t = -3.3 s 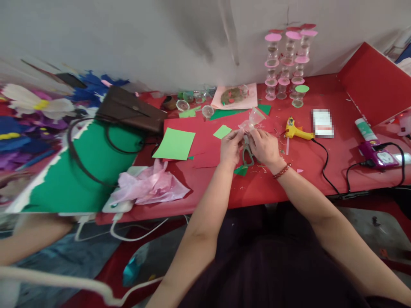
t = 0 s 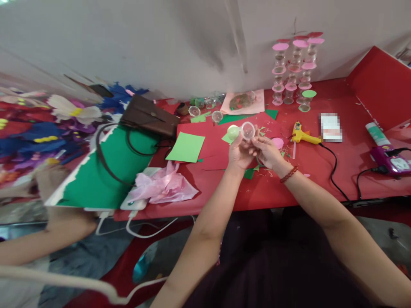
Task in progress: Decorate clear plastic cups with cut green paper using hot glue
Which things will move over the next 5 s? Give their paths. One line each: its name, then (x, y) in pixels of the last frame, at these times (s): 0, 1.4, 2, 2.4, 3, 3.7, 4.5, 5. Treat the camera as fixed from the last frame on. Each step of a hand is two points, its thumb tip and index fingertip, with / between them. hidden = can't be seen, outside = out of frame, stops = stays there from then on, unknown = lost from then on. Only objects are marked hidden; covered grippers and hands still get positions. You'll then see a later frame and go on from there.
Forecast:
left hand: (242, 130)/(254, 125) (243, 129)/(254, 130) (243, 128)/(254, 129) (235, 128)/(250, 129) (240, 128)/(254, 132) stops
right hand: (248, 137)/(251, 143) (253, 145)/(249, 147) (254, 142)/(251, 144) (257, 138)/(255, 141) (252, 145)/(248, 148) (257, 138)/(255, 142) (253, 143)/(252, 148) (256, 141)/(252, 141)

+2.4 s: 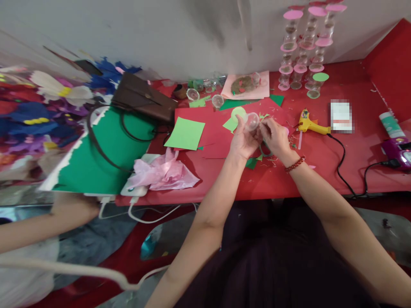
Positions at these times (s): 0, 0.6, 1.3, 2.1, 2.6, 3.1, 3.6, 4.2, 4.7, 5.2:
left hand: (237, 114)/(253, 115) (243, 114)/(258, 119) (241, 115)/(256, 121) (246, 116)/(256, 121) (246, 116)/(257, 119) (241, 115)/(257, 116) (240, 114)/(257, 116) (247, 116)/(257, 116) (242, 116)/(257, 117) (239, 113)/(256, 116)
right hand: (261, 126)/(259, 129) (256, 134)/(250, 137) (261, 126)/(258, 130) (256, 132)/(255, 137) (260, 129)/(256, 129) (269, 116)/(269, 124) (260, 128)/(253, 129) (266, 129)/(259, 128) (270, 121)/(268, 123) (254, 132)/(248, 131)

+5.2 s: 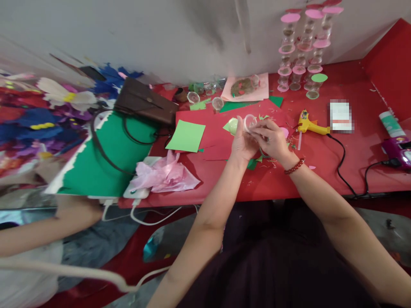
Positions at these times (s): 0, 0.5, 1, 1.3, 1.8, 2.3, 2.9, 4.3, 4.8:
clear plastic cup hourglass with green paper end: (246, 125) (246, 123) (247, 124) (243, 123) (241, 122) (241, 122) (256, 122) stops
left hand: (238, 115)/(255, 117) (243, 116)/(251, 127) (243, 117)/(252, 128) (231, 117)/(251, 120) (234, 116)/(249, 114) (236, 114)/(249, 112) (250, 120)/(260, 118) (254, 124)/(258, 117) (251, 123)/(257, 119)
right hand: (253, 133)/(247, 132) (252, 137)/(248, 141) (255, 133)/(250, 135) (265, 121)/(263, 128) (262, 127)/(257, 127) (277, 118)/(274, 118) (265, 121)/(262, 122) (268, 121)/(265, 120) (265, 119)/(262, 116)

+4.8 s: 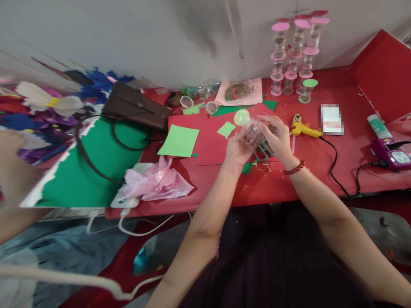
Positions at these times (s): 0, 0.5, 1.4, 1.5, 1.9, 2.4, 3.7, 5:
left hand: (245, 127)/(251, 123) (249, 128)/(252, 121) (249, 128)/(251, 122) (250, 128)/(251, 121) (250, 129)/(251, 121) (250, 128)/(254, 121) (249, 126)/(256, 125) (253, 124)/(258, 126)
right hand: (258, 124)/(256, 120) (259, 126)/(256, 124) (257, 129)/(254, 129) (258, 128)/(254, 130) (260, 131)/(252, 128) (259, 130)/(253, 128) (260, 126)/(257, 128) (265, 124)/(260, 128)

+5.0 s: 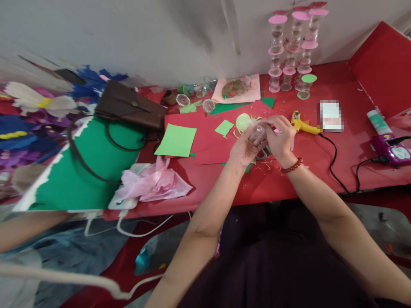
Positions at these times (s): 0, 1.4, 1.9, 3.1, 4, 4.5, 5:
clear plastic cup hourglass with green paper end: (252, 129) (247, 125) (232, 124) (228, 122) (235, 122) (234, 125) (234, 126)
scissors with grey-green handles: (262, 151) (262, 151) (255, 142) (258, 125) (259, 128) stops
left hand: (252, 122)/(257, 124) (257, 130)/(248, 117) (245, 125)/(231, 115) (237, 125)/(225, 113) (245, 126)/(234, 114) (244, 130)/(236, 118) (245, 129)/(238, 119)
right hand: (263, 121)/(258, 126) (259, 123)/(260, 124) (255, 147)/(258, 135) (251, 133)/(258, 122) (254, 140)/(259, 128) (262, 141)/(261, 131) (263, 140)/(260, 131)

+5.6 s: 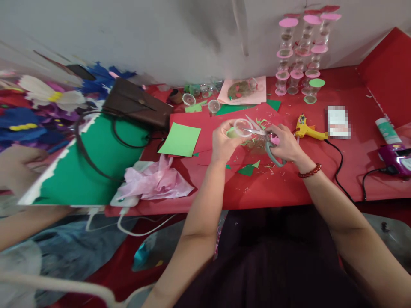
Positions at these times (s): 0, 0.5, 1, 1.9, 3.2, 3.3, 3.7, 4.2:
clear plastic cup hourglass with green paper end: (239, 129) (235, 127) (237, 127) (240, 126) (248, 130) stops
scissors with grey-green handles: (266, 137) (273, 126) (264, 138) stops
yellow hot glue gun: (306, 129) (306, 129) (306, 129) hidden (282, 127) stops
left hand: (251, 135)/(243, 125) (248, 132)/(239, 120) (247, 131)/(237, 120) (249, 130)/(239, 120) (254, 136)/(246, 126) stops
right hand: (268, 146)/(264, 136) (274, 137)/(274, 126) (280, 136)/(277, 135) unknown

